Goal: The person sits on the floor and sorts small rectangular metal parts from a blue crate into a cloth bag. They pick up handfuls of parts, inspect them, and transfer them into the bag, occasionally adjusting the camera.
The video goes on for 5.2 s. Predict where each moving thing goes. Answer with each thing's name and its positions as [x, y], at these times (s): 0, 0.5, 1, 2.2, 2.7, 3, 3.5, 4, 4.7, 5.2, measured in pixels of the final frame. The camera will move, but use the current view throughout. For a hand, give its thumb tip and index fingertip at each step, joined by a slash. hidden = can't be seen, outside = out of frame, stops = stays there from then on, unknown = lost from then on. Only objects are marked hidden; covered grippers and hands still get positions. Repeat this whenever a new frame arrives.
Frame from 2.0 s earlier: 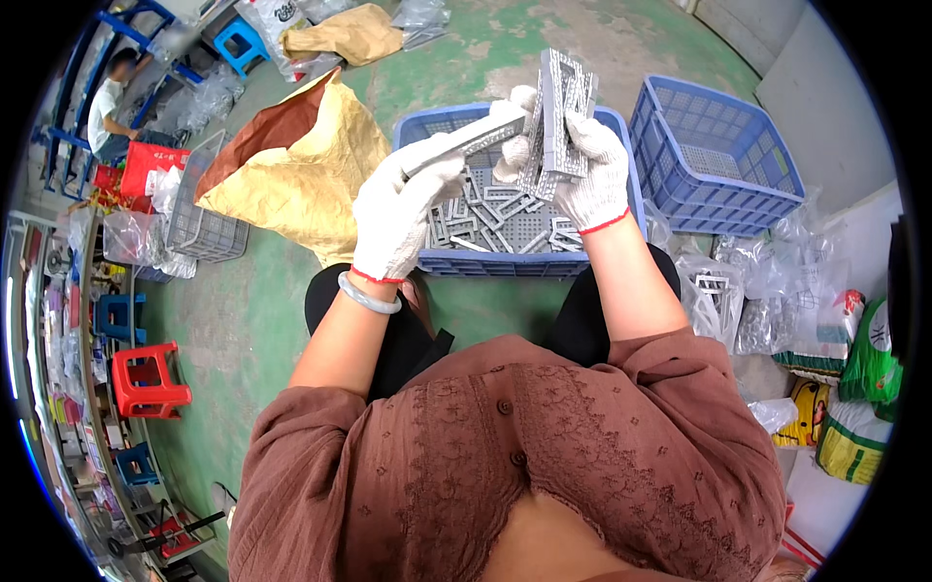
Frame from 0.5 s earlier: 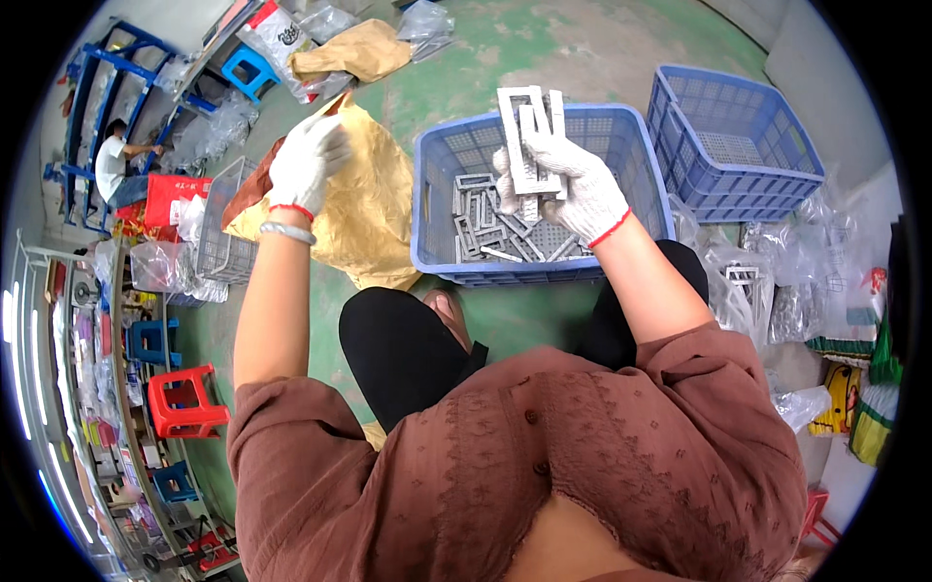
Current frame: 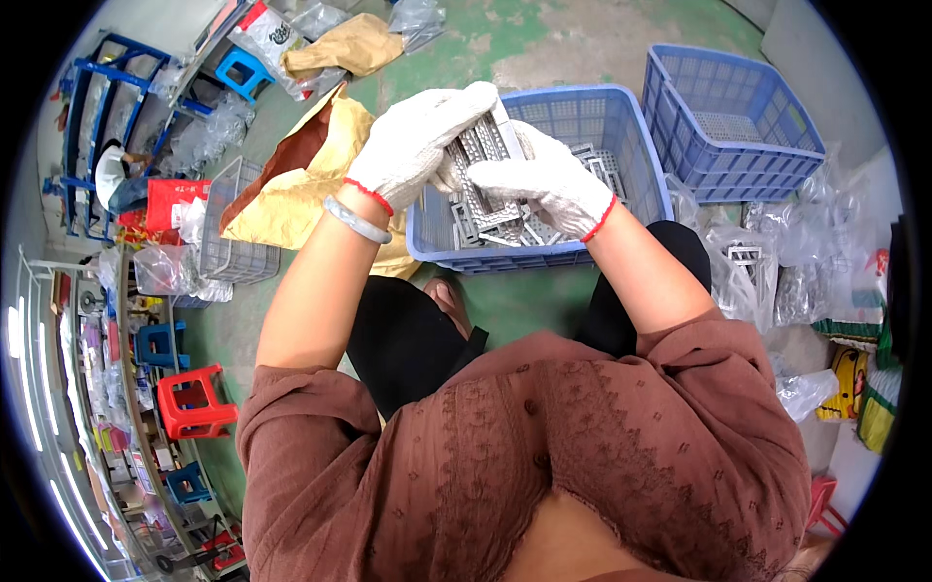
bunch of rectangular metal frames: [492, 157] [515, 136] [490, 172] [550, 108] [553, 104] [555, 103] [530, 107] [564, 105] [566, 90] [565, 95]
rectangular metal frame: hidden [474, 163] [425, 134] [479, 142] [485, 153] [483, 158] [504, 111] [749, 271] [762, 263] hidden
left hand: [478, 91]/[483, 115] [456, 92]/[476, 105] [408, 57]/[452, 77] [463, 173]/[389, 85] [451, 180]/[366, 101] [444, 179]/[379, 109] [475, 122]/[467, 80] [740, 261]/[741, 246] [758, 252]/[756, 247] [602, 23]/[583, 8]
right hand: [477, 170]/[458, 146] [503, 134]/[476, 131] [484, 171]/[471, 169] [542, 113]/[527, 109] [536, 112]/[529, 105] [536, 114]/[535, 103] [511, 98]/[515, 97] [561, 110]/[555, 99] [569, 101]/[556, 91] [559, 82]/[553, 75]

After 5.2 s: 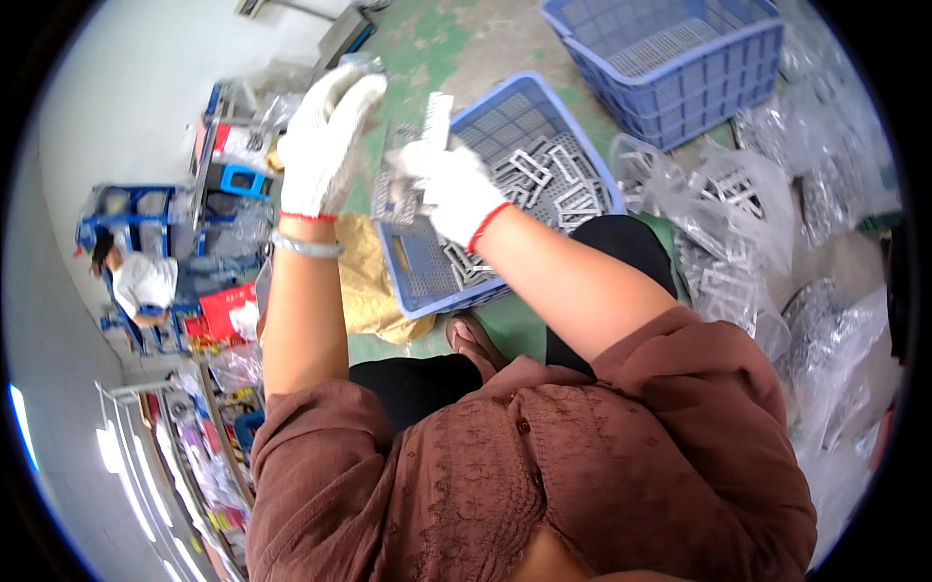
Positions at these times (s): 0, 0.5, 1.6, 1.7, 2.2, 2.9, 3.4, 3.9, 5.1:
bunch of rectangular metal frames: [415, 157] [396, 184] [395, 208] [396, 202] [395, 199] [412, 191] [403, 191] [398, 209] [780, 200]
rectangular metal frame: hidden [369, 223] [375, 260] [377, 256] [401, 252] [383, 255] [381, 261] [390, 259] hidden
left hand: [374, 90]/[368, 75] [397, 264]/[383, 240] [369, 291]/[355, 267] [367, 287]/[359, 264] [378, 279]/[390, 248] [373, 285]/[336, 255] [370, 291]/[332, 259] [381, 279]/[355, 246] [450, 242]/[458, 224]
right hand: [396, 155]/[400, 143] [389, 212]/[371, 204] [394, 236]/[376, 208] [395, 233]/[378, 203] [398, 238]/[375, 194] [413, 229]/[396, 193] [403, 241]/[391, 189] [403, 260]/[382, 210] [760, 180]/[760, 182]

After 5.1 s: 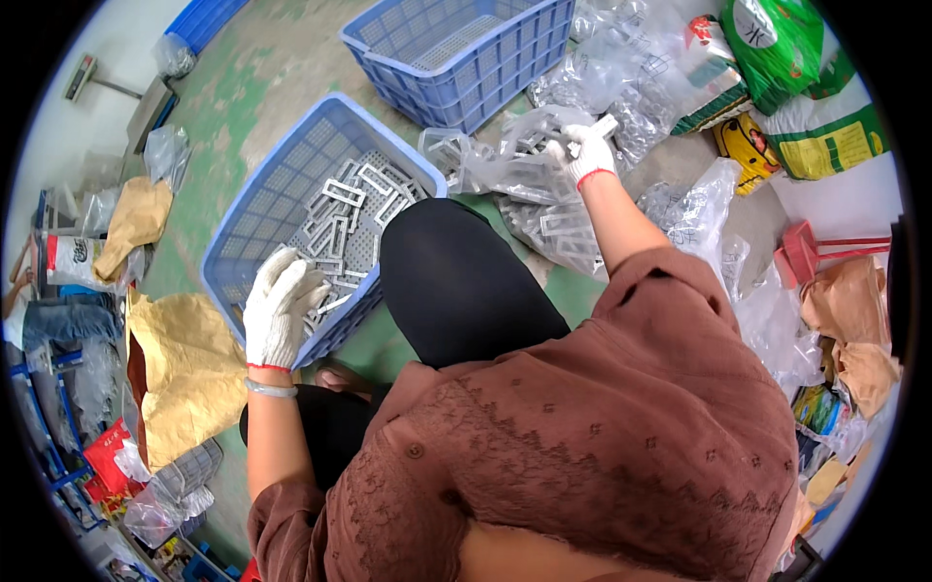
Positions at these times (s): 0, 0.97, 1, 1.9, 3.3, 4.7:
bunch of rectangular metal frames: [594, 134] [255, 217] [240, 241] [251, 274] [252, 246] [252, 313]
rectangular metal frame: hidden hidden hidden [264, 316] [240, 319] [254, 331]
left hand: [293, 269]/[294, 252] [230, 306]/[234, 272] [221, 310]/[224, 275] [213, 310]/[217, 291] [223, 322]/[208, 308] [229, 342]/[211, 307]
right hand: [571, 125]/[570, 126] [272, 275]/[260, 239] [259, 295]/[248, 261] [253, 290]/[246, 295] [230, 264]/[227, 262] [224, 306]/[240, 296]

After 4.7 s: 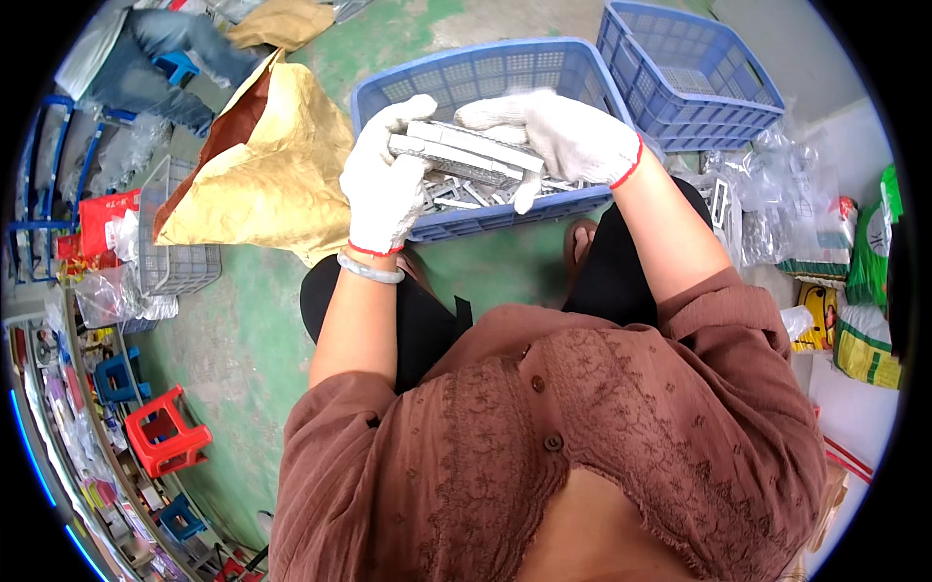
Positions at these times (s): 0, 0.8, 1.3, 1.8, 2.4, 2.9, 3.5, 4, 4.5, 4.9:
bunch of rectangular metal frames: [478, 143] [460, 113] [439, 148] [216, 101] hidden hidden hidden hidden hidden hidden
rectangular metal frame: [454, 160] [423, 183] [427, 179] [217, 105] hidden hidden hidden hidden hidden hidden
left hand: [418, 150]/[424, 107] [414, 129]/[411, 89] [406, 135]/[406, 113] [195, 83]/[192, 80] [282, 70]/[272, 47] [378, 150]/[375, 122] [321, 163]/[306, 137] [327, 158]/[318, 128] stops
right hand: [492, 110]/[460, 121] [518, 126]/[473, 60] [484, 167]/[443, 101] [482, 136]/[476, 75] [510, 154]/[511, 117] [480, 204]/[485, 190] [455, 239]/[463, 221] [457, 238]/[464, 220] [458, 239]/[466, 218] [460, 242]/[465, 226]

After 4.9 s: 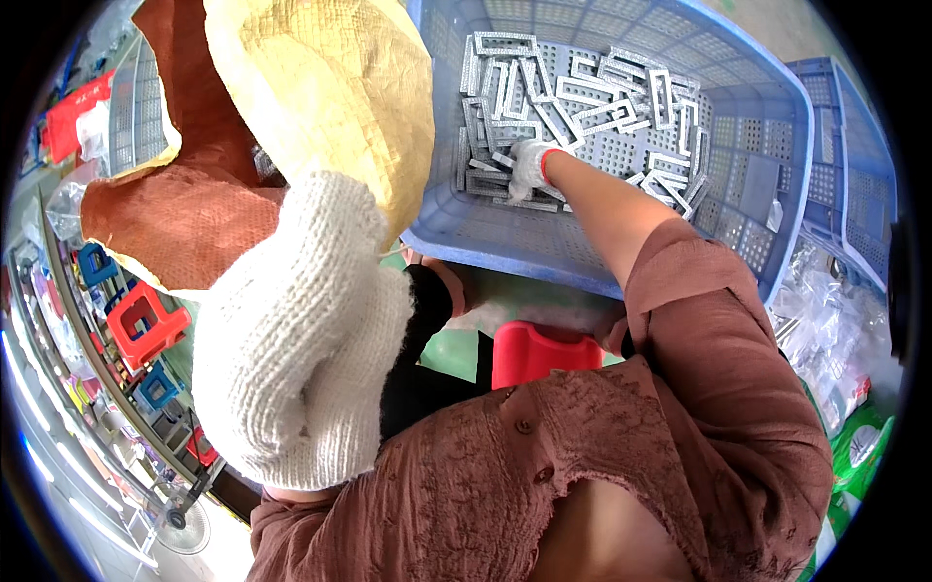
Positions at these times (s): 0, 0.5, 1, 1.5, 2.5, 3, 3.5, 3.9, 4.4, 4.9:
bunch of rectangular metal frames: hidden hidden hidden hidden [546, 148] [668, 106] [797, 323] [857, 311] [864, 391] [834, 376]
rectangular metal frame: hidden hidden hidden hidden hidden hidden hidden hidden [867, 367] [798, 247]
left hand: [344, 300]/[297, 199] [374, 312]/[327, 190] [360, 303]/[315, 188] [361, 308]/[323, 217] [381, 319]/[356, 244] [600, 348]/[519, 163] [759, 391]/[810, 240] unknown
right hand: [511, 204]/[522, 176] [514, 189]/[522, 170] [551, 204]/[557, 165] [558, 197]/[546, 159] [562, 164]/[549, 152] [701, 162]/[640, 69] [817, 320]/[805, 268] unknown

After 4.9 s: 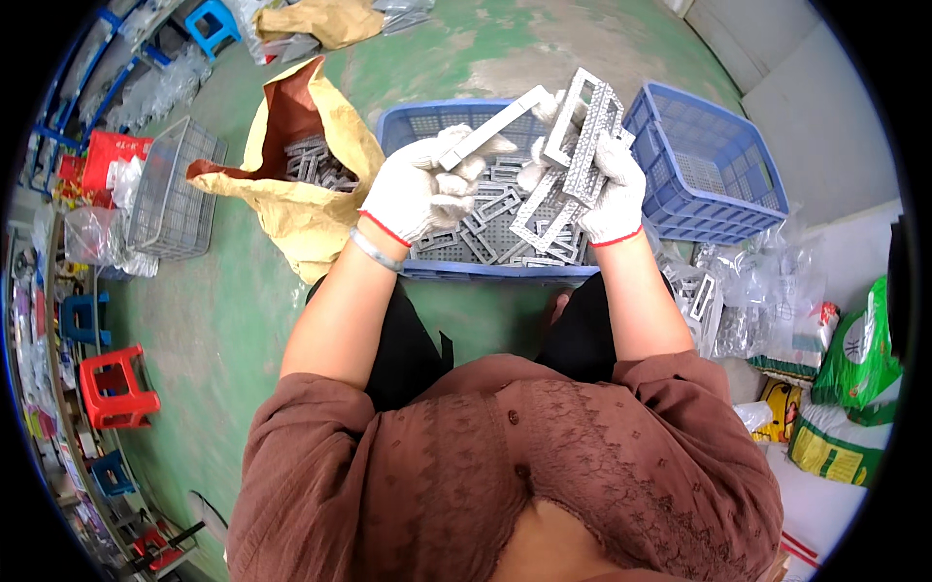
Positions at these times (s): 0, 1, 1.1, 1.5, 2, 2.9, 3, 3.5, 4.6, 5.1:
bunch of rectangular metal frames: [574, 157] [570, 157] [568, 156] [573, 167] [566, 170] [540, 159] [539, 150] [551, 136] [545, 173] [537, 165]
rectangular metal frame: [492, 128] [512, 135] [505, 138] [515, 134] [486, 138] hidden hidden hidden hidden hidden
rectangular metal frame: hidden hidden hidden hidden hidden hidden hidden hidden [550, 133] [463, 104]
left hand: [450, 145]/[506, 144] [487, 166]/[486, 109] [485, 168]/[465, 88] [460, 170]/[485, 127] [437, 167]/[458, 139] [449, 167]/[423, 123] [551, 223]/[508, 139] [556, 205]/[536, 113] [551, 191]/[543, 134] [385, 110]/[448, 114]
right hand: [613, 148]/[561, 97] [600, 144]/[554, 102] [600, 144]/[552, 100] [601, 163]/[566, 116] [592, 169]/[542, 122] [562, 151]/[512, 120] [549, 148]/[504, 121] [593, 106]/[534, 97] [597, 108]/[529, 99] [589, 108]/[534, 105]

